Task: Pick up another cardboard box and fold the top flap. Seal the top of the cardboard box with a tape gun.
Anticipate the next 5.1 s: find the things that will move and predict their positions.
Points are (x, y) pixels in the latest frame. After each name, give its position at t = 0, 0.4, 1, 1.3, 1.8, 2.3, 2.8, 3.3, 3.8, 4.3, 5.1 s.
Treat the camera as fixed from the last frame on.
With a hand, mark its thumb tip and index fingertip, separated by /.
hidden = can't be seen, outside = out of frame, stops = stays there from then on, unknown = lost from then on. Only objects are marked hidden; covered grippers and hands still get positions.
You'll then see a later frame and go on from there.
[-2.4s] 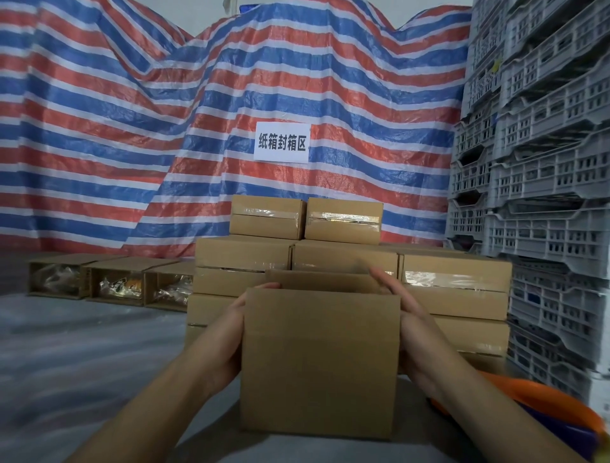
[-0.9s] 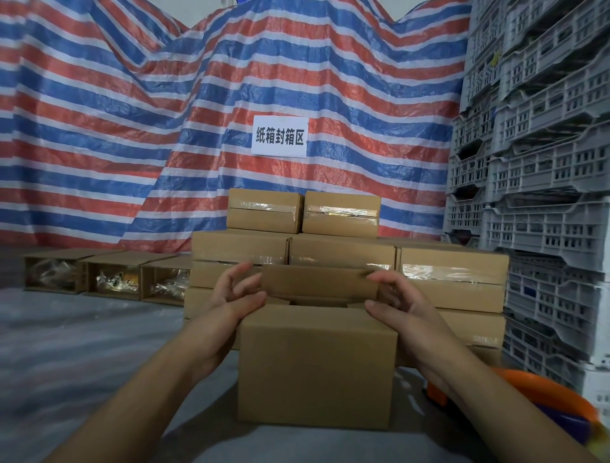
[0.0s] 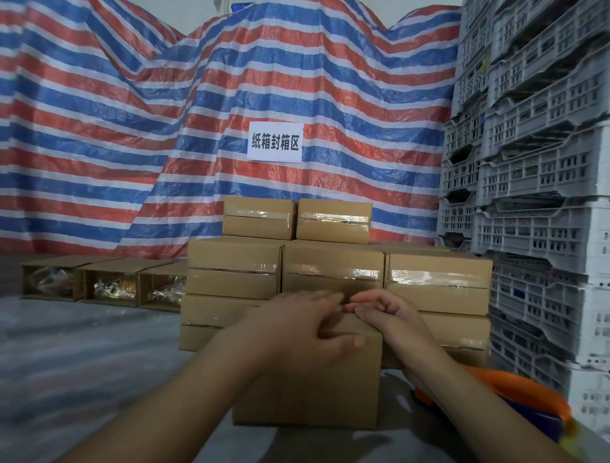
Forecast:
orange and blue tape gun: (510, 401) (510, 401) (468, 395) (460, 397) (383, 247) (331, 264) (325, 263) (334, 271) (336, 279) (326, 282) (319, 288)
left hand: (361, 338)/(353, 290) (355, 345)/(343, 296) (357, 345)/(344, 297) (351, 312)/(336, 286) (287, 248)/(313, 282) (273, 244)/(303, 270) (280, 246)/(287, 261) (268, 276)/(265, 275) (233, 273)/(234, 286) (231, 291)/(227, 303) (250, 317)/(247, 330)
right hand: (357, 308)/(349, 300) (373, 290)/(365, 284) (446, 402)/(478, 395) (446, 395)/(481, 405) (384, 204)/(369, 224) (327, 228)/(328, 248) (322, 230)/(321, 249) (317, 239)/(325, 256) (312, 243)/(320, 263) (296, 254)/(310, 273) (288, 260)/(306, 278)

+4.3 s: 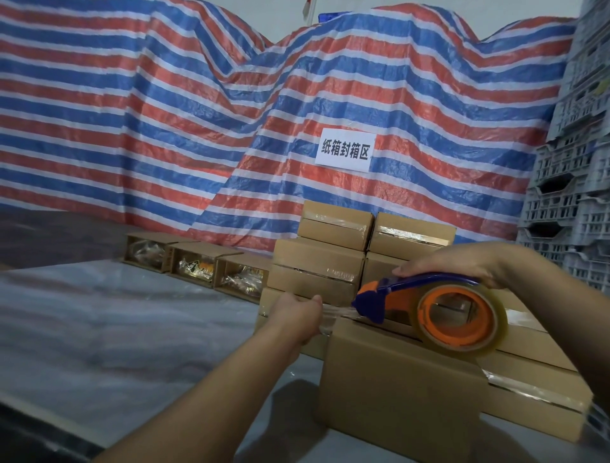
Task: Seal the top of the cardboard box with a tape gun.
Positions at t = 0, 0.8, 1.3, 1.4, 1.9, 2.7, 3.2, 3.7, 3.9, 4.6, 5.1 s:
brown cardboard box: (400, 389) (400, 389) (401, 391) (401, 390) (408, 395) (416, 401) (423, 400) (416, 409) (423, 412) (427, 419) (425, 417)
orange and blue tape gun: (434, 307) (425, 313) (427, 311) (429, 311) (453, 311) (529, 337) outside outside outside (600, 431) outside
left hand: (315, 294)/(308, 304) (330, 322)/(322, 334) (346, 300)/(341, 322) (352, 308)/(342, 328) (352, 314)/(347, 331) (427, 351)/(402, 319) (429, 355)/(403, 321) (506, 399)/(466, 339) (500, 396)/(480, 339) (504, 400)/(485, 346) (510, 391)/(484, 346)
right hand: (392, 271)/(397, 291) (384, 276)/(392, 295) (382, 276)/(393, 297) (382, 275)/(392, 298) (407, 279)/(405, 294) (456, 306)/(472, 325) (524, 327)/(556, 352) (521, 332)/(539, 362) (571, 333)/(560, 359) (526, 399)/(575, 405) (540, 374)/(585, 432)

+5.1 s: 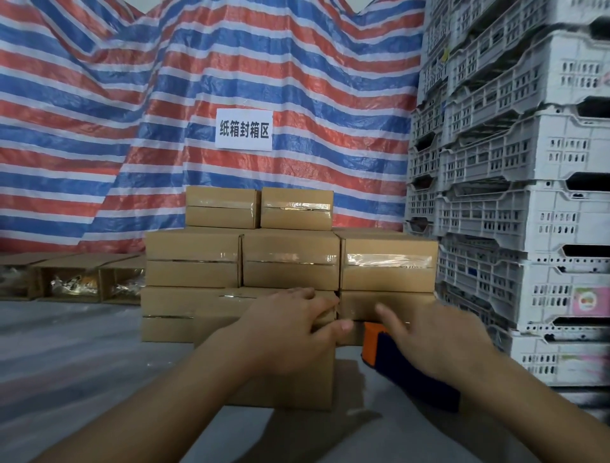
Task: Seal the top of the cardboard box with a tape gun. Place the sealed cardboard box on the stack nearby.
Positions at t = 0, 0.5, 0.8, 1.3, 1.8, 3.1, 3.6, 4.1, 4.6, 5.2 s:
brown cardboard box: (272, 368) (272, 364) (273, 361) (266, 345) (270, 343) (371, 205) (368, 216) (372, 213) stops
orange and blue tape gun: (405, 368) (423, 356) stops
left hand: (348, 322)/(340, 290) (326, 298)/(323, 272) (325, 289)/(323, 276) (220, 285)/(220, 279) (228, 314)/(226, 306) (358, 174)/(336, 174) (348, 182)/(337, 190) (335, 155)/(319, 178) (223, 164)/(205, 195) (65, 275)/(51, 307)
right hand: (375, 302)/(415, 337) (324, 251)/(315, 252) (338, 269)/(321, 264) (312, 310)/(337, 285) (288, 345)/(334, 289) (390, 180)/(396, 197) (389, 190)/(392, 203) (386, 147)/(387, 159) (272, 148)/(284, 167) (94, 233)/(104, 240)

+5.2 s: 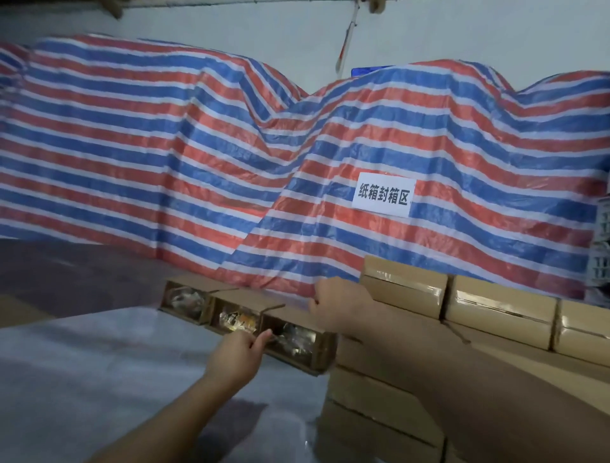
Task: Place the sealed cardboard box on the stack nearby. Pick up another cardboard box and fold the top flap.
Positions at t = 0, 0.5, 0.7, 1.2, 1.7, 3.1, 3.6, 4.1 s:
brown cardboard box: (299, 338) (283, 336) (285, 336) (281, 336) (270, 374) outside outside outside
left hand: (268, 329)/(254, 362) (256, 334)/(244, 372) (240, 341)/(240, 356) (228, 315)/(226, 328) (227, 319)/(243, 314) (426, 372)/(459, 416) (443, 394)/(494, 451) (477, 423)/outside
right hand: (308, 297)/(315, 305) (312, 334)/(309, 316) (317, 335)/(319, 327) (295, 321)/(298, 309) (314, 325)/(320, 327) (607, 415)/(556, 427) outside/(596, 419) outside/(573, 415)

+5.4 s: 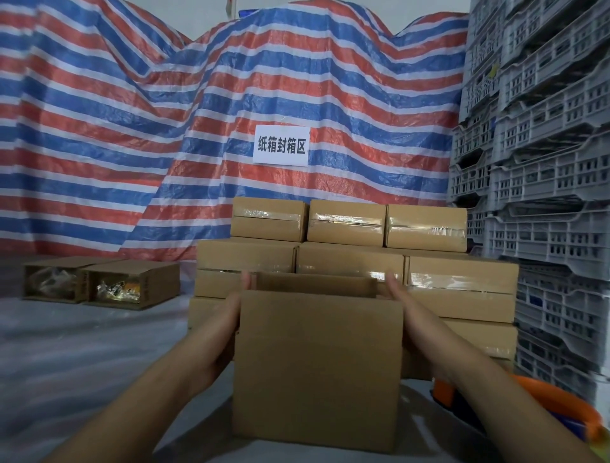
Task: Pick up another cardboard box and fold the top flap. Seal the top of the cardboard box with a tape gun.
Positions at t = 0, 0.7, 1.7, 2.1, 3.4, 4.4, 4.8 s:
brown cardboard box: (318, 365) (317, 372) stops
orange and blue tape gun: (543, 409) (543, 409) (543, 409) (543, 409) (444, 269) (367, 269) (379, 272)
left hand: (252, 274)/(284, 307) (269, 301)/(283, 308) (274, 301)/(281, 305) (367, 344)/(348, 299) (312, 252)/(332, 289) (306, 264)/(311, 267) (264, 276)/(272, 273)
right hand: (384, 274)/(359, 285) (365, 307)/(349, 313) (365, 309)/(356, 306) (367, 310)/(356, 308) (440, 225)/(426, 252) (345, 220)/(343, 250) (346, 228)/(355, 255)

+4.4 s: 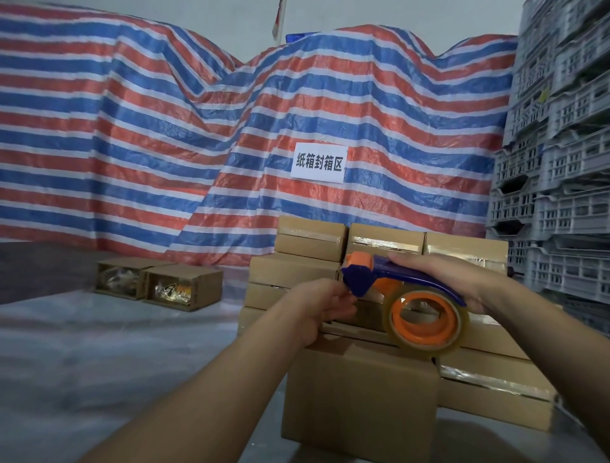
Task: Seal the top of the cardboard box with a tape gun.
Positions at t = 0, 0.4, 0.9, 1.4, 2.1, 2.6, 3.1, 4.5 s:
orange and blue tape gun: (410, 301) (420, 304) (406, 312) (395, 314) (389, 315) (390, 316) (390, 315) (486, 336)
left hand: (352, 290)/(355, 292) (312, 297)/(320, 295) (290, 298)/(294, 300) (280, 319)/(283, 322) (296, 332)/(294, 343) (261, 311)/(268, 329) (314, 324)/(307, 341) (387, 372)/(371, 326)
right hand: (391, 255)/(385, 278) (391, 261)/(395, 283) (368, 269)/(375, 292) (350, 282)/(367, 301) (344, 283)/(358, 301) (343, 280)/(354, 295) (342, 282)/(356, 298) (436, 300)/(449, 323)

